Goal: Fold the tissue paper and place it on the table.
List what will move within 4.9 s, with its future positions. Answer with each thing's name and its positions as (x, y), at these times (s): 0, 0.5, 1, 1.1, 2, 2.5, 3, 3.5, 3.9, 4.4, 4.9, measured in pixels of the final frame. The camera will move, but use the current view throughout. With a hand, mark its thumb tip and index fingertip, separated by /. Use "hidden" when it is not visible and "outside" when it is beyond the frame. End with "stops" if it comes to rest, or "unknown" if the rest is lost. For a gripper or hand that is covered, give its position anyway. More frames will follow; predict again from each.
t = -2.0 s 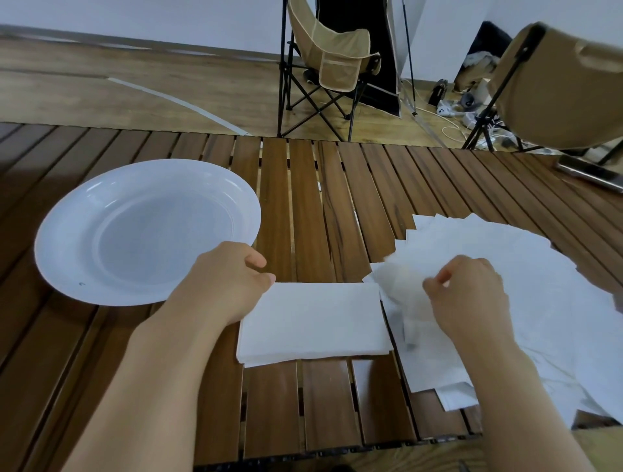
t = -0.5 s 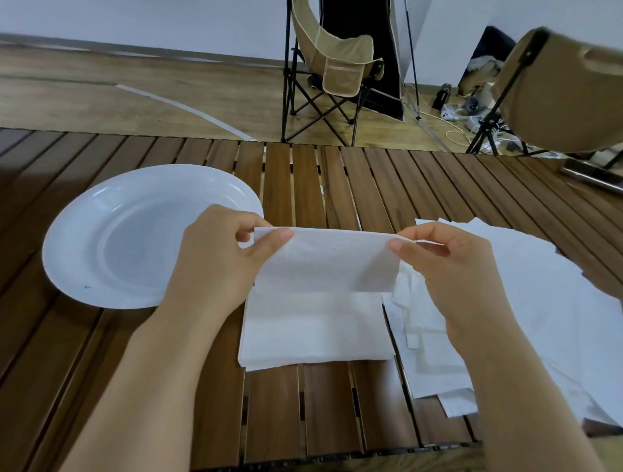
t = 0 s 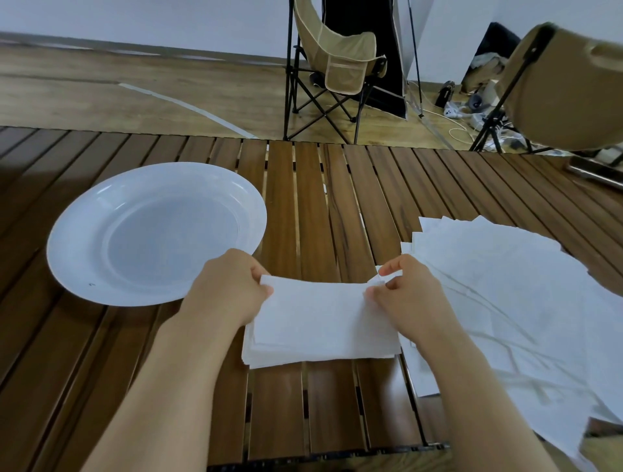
white tissue: (496, 287) (496, 287) (495, 286) (496, 281) (372, 230) (391, 254) (393, 247) (346, 266) (341, 256) (327, 305) (324, 315)
left hand: (268, 287)/(272, 288) (267, 285)/(258, 277) (274, 287)/(267, 287) (275, 289)/(265, 288) (346, 270)/(305, 191) (347, 262)/(326, 213) (348, 250)/(350, 237) (303, 231)/(299, 229) (294, 215)/(285, 223) (260, 285)/(268, 281) (265, 283)/(257, 268)
right hand: (374, 283)/(382, 269) (418, 282)/(418, 273) (445, 295)/(448, 296) (452, 287)/(449, 290) (423, 224)/(427, 211) (441, 214)/(423, 193) (447, 212)/(431, 200) (404, 249)/(406, 233) (410, 240)/(408, 249) (384, 314)/(396, 282) (378, 334)/(390, 311)

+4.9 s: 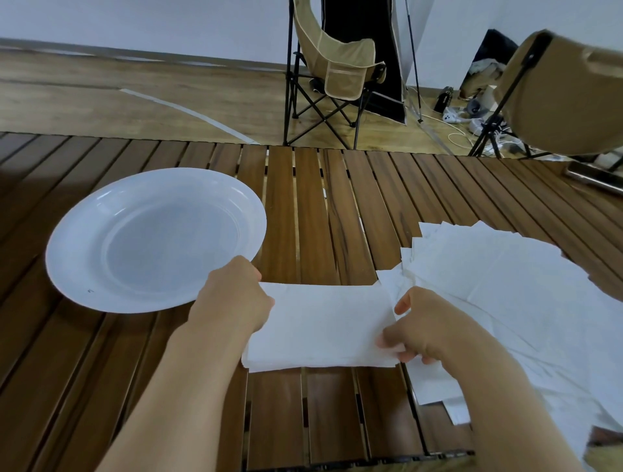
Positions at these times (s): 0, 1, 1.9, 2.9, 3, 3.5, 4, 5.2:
white tissue: (323, 324) (319, 350) (319, 350) (319, 350) (319, 350) (319, 350) (319, 350) hidden
white tissue: (501, 292) (492, 287) (460, 294) (383, 279) (374, 275) (335, 286) (344, 261) (323, 326)
white tissue: hidden hidden hidden hidden hidden hidden (525, 287) (498, 293)
left hand: (264, 290)/(256, 275) (283, 281)/(273, 277) (284, 282)/(274, 281) (364, 261)/(332, 199) (352, 269)/(340, 223) (312, 235)/(302, 233) (295, 239)/(286, 245) (268, 286)/(240, 301)
right hand: (378, 341)/(391, 318) (448, 310)/(448, 307) (457, 287)/(445, 269) (438, 232)/(428, 220) (439, 232)/(433, 223) (389, 275)/(389, 242) (410, 241)/(410, 255) (456, 333)/(437, 325)

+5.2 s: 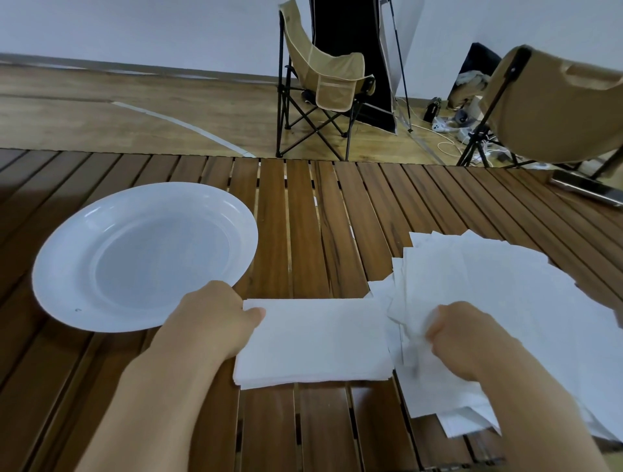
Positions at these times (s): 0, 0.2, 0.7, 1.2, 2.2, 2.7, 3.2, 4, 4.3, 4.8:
white tissue: (487, 302) (478, 311) (419, 294) (365, 291) (328, 281) (331, 267) (315, 336) (314, 342) stops
white tissue: hidden hidden hidden hidden hidden hidden (481, 296) (479, 301) (444, 304) (402, 218)
left hand: (259, 300)/(232, 316) (246, 279)/(247, 287) (290, 307)/(278, 257) (335, 273)/(309, 221) (297, 254)/(286, 232) (282, 240)/(274, 242) (261, 293)/(263, 291) (270, 289)/(245, 262) (264, 276)/(254, 257) (334, 309)/(297, 227)
right hand: (447, 344)/(429, 335) (453, 324)/(435, 309) (423, 253)/(422, 241) (427, 240)/(428, 230) (384, 277)/(387, 245) (397, 255)/(397, 264) (374, 296)/(379, 275) (434, 318)/(425, 317) (438, 281)/(427, 265) (442, 222)/(451, 198)

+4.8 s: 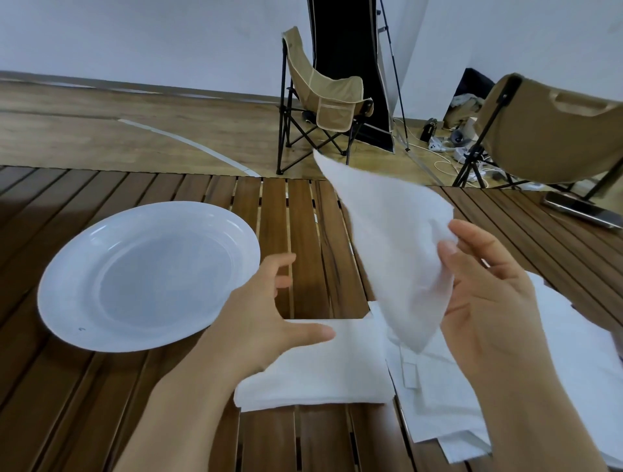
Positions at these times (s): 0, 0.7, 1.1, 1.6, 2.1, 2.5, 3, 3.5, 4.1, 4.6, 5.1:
white tissue: (401, 243) (327, 310) (334, 315) (322, 337) (316, 357) (321, 360) stops
white tissue: hidden hidden hidden hidden (451, 314) (451, 314) (434, 327) (424, 260) (347, 313) (334, 314) (321, 343)
left hand: (335, 330)/(300, 248) (287, 252)/(286, 244) (293, 289)/(287, 281) (267, 286)/(260, 288) (252, 321)/(243, 303) (271, 311)/(248, 295) (275, 304)/(258, 287) (310, 320)/(289, 271) (319, 267)/(312, 220) (285, 274)/(281, 277) (268, 301)/(269, 290)
right hand: (439, 247)/(447, 225) (379, 302)/(372, 275) (382, 291)/(381, 286) (376, 309)/(378, 299) (377, 319)/(379, 295) (419, 344)/(413, 334) (450, 322)/(429, 307) (454, 261)/(461, 241) (385, 283)/(378, 264) (382, 281)/(387, 299) (370, 320)/(379, 303)

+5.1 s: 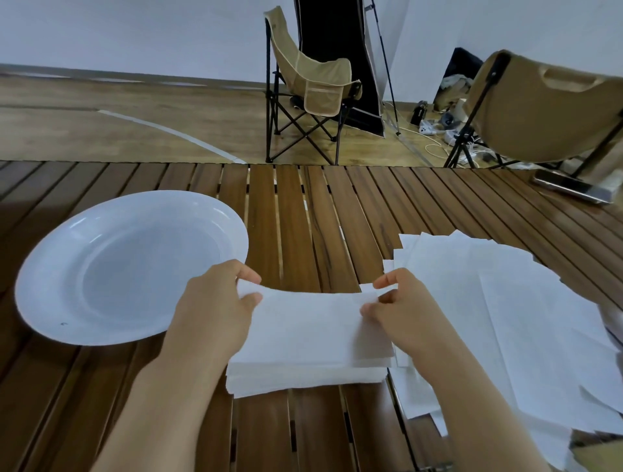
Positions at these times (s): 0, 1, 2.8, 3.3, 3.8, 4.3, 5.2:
white tissue: (311, 326) (316, 342) stops
white tissue: (458, 307) (451, 310) (390, 249) (401, 258) (364, 240) (347, 251) (334, 266)
left hand: (257, 288)/(259, 276) (242, 294)/(248, 270) (336, 303)/(290, 212) (333, 235)/(323, 237) (280, 216)/(291, 246) (271, 213)/(273, 223) (278, 224)/(267, 228)
right hand: (362, 302)/(371, 285) (424, 334)/(424, 309) (429, 231)/(420, 246) unknown

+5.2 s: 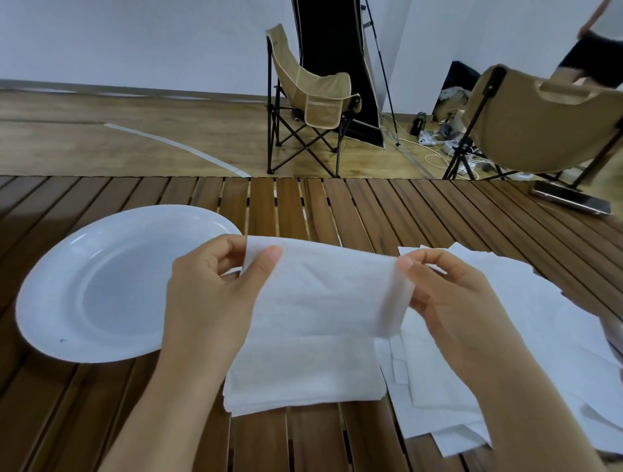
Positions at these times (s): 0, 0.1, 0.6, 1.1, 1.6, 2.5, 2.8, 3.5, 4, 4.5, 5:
white tissue: (326, 289) (325, 310) (308, 351) (307, 347) (308, 361) (308, 361) (308, 361) (308, 361) (308, 361) hidden hidden
white tissue: hidden hidden hidden (467, 311) (467, 311) (415, 297) (364, 258) (324, 305) (311, 298) (308, 345) (311, 354)
left hand: (275, 241)/(265, 245) (271, 248)/(260, 248) (242, 297)/(252, 295) (245, 309)/(255, 296) (238, 318)/(244, 319) (259, 303)/(261, 285) (320, 322)/(266, 228) (286, 263)/(287, 250) (279, 262)/(272, 266) (246, 301)/(248, 290) (252, 306)/(249, 283)
right hand: (397, 266)/(394, 268) (386, 279)/(388, 273) (365, 330)/(377, 312) (365, 323)/(357, 325) (408, 321)/(401, 326) (409, 275)/(400, 257) (402, 257)/(402, 232) (373, 290)/(373, 269) (389, 271)/(391, 274) (371, 309)/(371, 309) (405, 330)/(402, 324)

